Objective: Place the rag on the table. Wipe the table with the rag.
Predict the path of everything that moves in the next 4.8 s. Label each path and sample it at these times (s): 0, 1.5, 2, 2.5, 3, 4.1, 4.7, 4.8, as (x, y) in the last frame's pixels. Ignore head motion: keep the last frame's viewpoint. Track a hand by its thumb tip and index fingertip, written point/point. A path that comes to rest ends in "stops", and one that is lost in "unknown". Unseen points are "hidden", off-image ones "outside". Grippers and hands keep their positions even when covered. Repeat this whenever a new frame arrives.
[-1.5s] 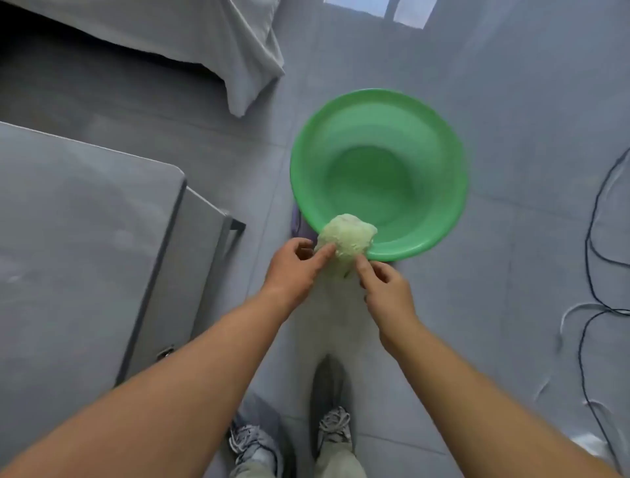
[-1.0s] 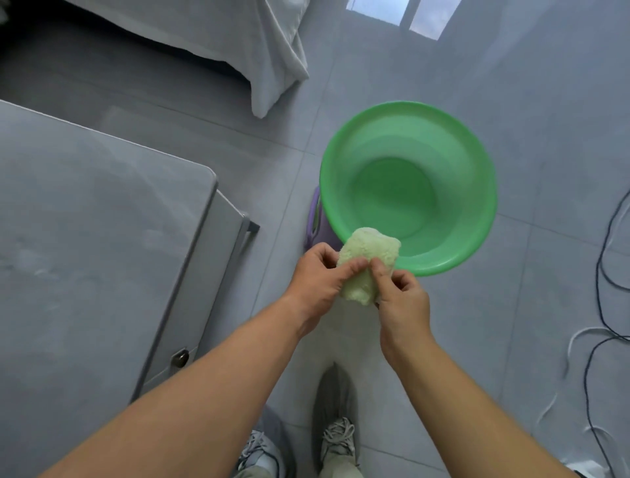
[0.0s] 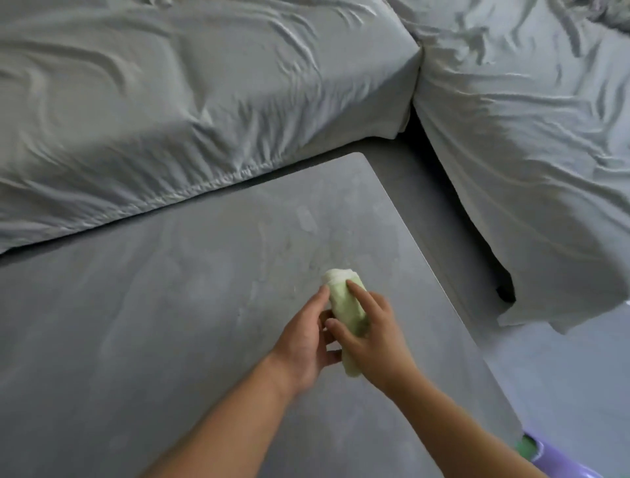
light green folded rag: (348, 313) (317, 180) (289, 187) (340, 174) (328, 228) (309, 192) (287, 234) (294, 247)
left hand: (329, 287)/(359, 301) (267, 242)/(247, 225) (264, 241)/(245, 222) (265, 243)/(245, 221) (266, 270)/(245, 248) (270, 274)/(248, 247) stops
right hand: (329, 321)/(346, 281) (310, 195)/(306, 173) (302, 198)/(284, 181) (341, 191)/(335, 169) (336, 249)/(323, 226) (311, 211)/(304, 186) (301, 257)/(282, 236) (312, 266)/(291, 248)

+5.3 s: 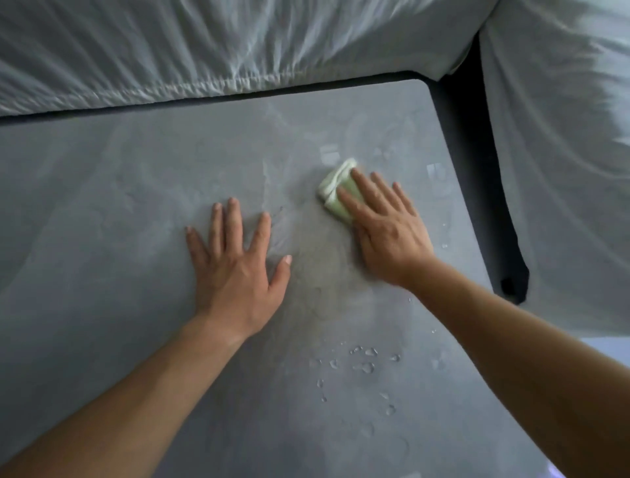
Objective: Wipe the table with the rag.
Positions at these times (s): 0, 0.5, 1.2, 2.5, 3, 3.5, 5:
light green folded rag: (345, 191) (417, 183) (382, 190) (405, 282) (454, 298) (445, 335) (374, 364)
left hand: (283, 258)/(261, 217) (296, 266)/(273, 226) (292, 297)/(262, 251) (313, 357)/(285, 297) (335, 357)/(307, 305) (312, 374)/(281, 327) (318, 400)/(310, 349)
right hand: (362, 224)/(342, 188) (417, 218)/(412, 178) (382, 226)/(374, 182) (400, 316)/(399, 272) (451, 332)/(451, 289) (451, 378)/(438, 330) (385, 405)/(368, 362)

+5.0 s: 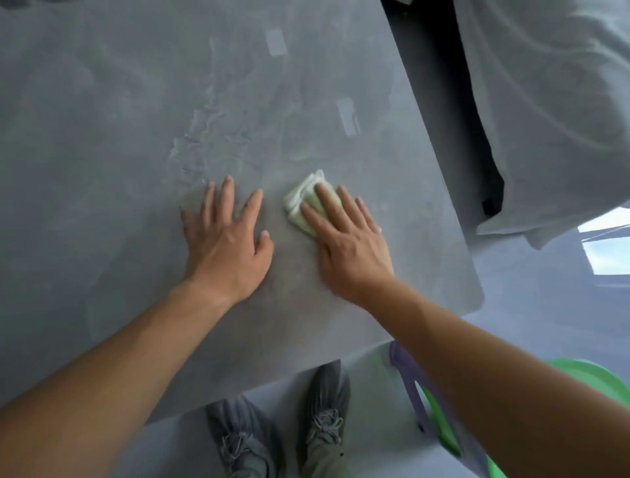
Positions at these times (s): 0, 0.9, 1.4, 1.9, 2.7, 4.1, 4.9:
light green folded rag: (314, 205) (417, 233) (429, 248) (322, 215) (267, 235) outside (131, 23)
left hand: (263, 234)/(255, 192) (280, 251)/(263, 212) (261, 276)/(235, 228) (223, 288)/(208, 237) (181, 251)/(164, 204) (148, 98)/(124, 63) (150, 101)/(113, 71)
right hand: (326, 242)/(309, 203) (422, 270)/(410, 232) (426, 282)/(422, 243) (320, 252)/(317, 207) (273, 275)/(261, 231) (216, 27)/outside (157, 56)/(123, 26)

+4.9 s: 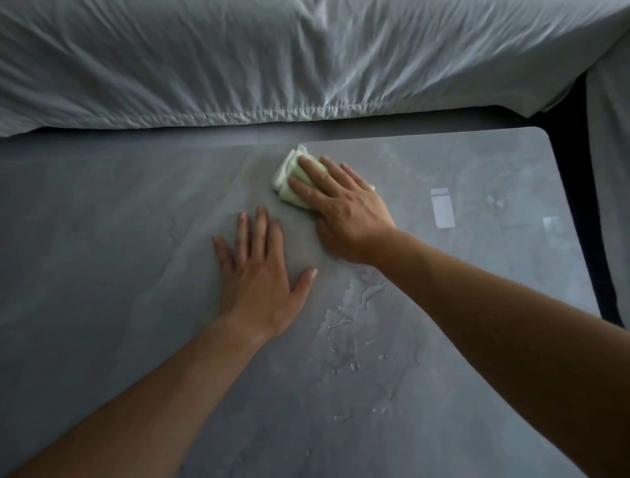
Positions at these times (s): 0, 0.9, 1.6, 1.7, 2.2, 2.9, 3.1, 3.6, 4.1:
light green folded rag: (304, 180) (391, 193) (316, 187) (285, 227) (336, 221) (393, 302) (386, 324) (285, 294) (313, 313)
left hand: (310, 267)/(274, 222) (304, 279)/(269, 239) (281, 303)/(257, 256) (280, 305)/(256, 256) (281, 306)/(257, 254) (293, 341)/(282, 291) (278, 344)/(269, 293) (257, 367)/(254, 309) (252, 403)/(233, 342)
right hand: (321, 214)/(294, 180) (395, 235)/(384, 190) (315, 219)/(307, 184) (300, 261)/(279, 227) (352, 252)/(333, 220) (401, 339)/(389, 302) (379, 367)/(376, 318) (300, 334)/(277, 298) (335, 346)/(311, 311)

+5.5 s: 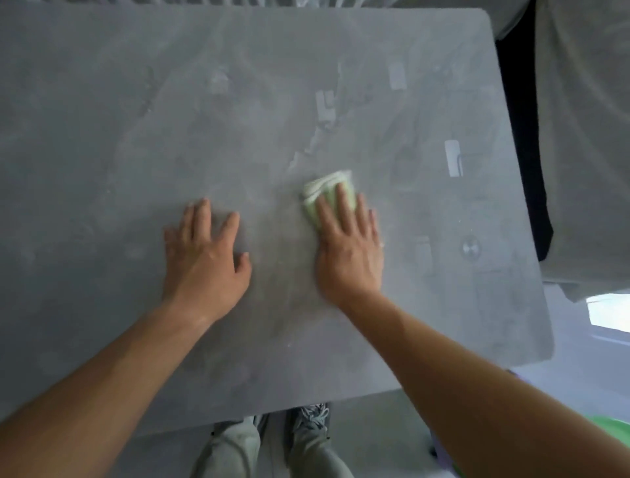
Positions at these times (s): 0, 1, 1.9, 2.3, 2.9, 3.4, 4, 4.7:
light green folded rag: (331, 201) (426, 203) (291, 199) (254, 220) (303, 272) (279, 246) (216, 239) (204, 214)
left hand: (241, 258)/(230, 218) (315, 257)/(309, 218) (212, 272)/(208, 231) (203, 301)/(201, 263) (208, 331)/(207, 286) (185, 317)/(174, 269) (148, 267)/(134, 220) (137, 246)/(119, 196)
right hand: (329, 242)/(322, 198) (414, 239)/(420, 195) (289, 243)/(283, 199) (265, 261)/(247, 223) (304, 310)/(296, 269) (279, 282)/(273, 239) (215, 282)/(211, 236) (209, 251)/(204, 211)

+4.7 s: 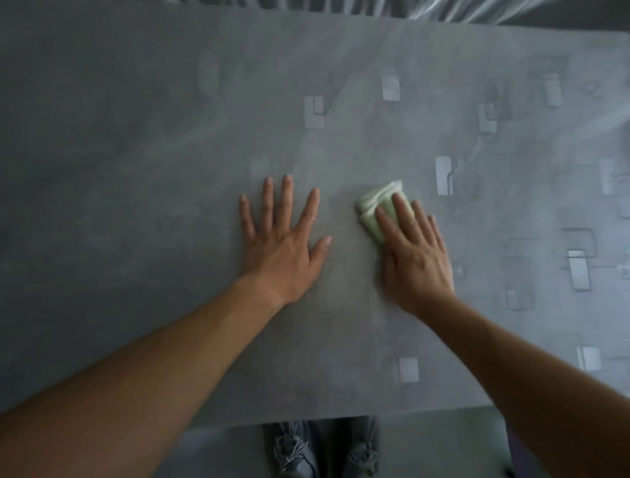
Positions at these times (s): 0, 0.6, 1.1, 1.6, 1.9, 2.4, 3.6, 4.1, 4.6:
light green folded rag: (386, 212) (432, 104) (431, 51) (375, 53) (387, 21) (344, 38) (291, 67) (314, 95) (374, 104)
left hand: (326, 237)/(311, 189) (337, 139)/(313, 89) (341, 140)/(294, 92) (341, 138)/(293, 92) (341, 140)/(294, 96) (333, 130)/(294, 93) (287, 149)/(272, 107) (274, 148)/(258, 110) (273, 195)/(265, 160)
right hand: (390, 248)/(381, 209) (428, 136)/(424, 98) (425, 86)/(422, 49) (382, 92)/(369, 53) (383, 59)/(377, 19) (356, 70)/(339, 40) (309, 99)/(288, 70) (340, 119)/(315, 97) (375, 136)/(369, 98)

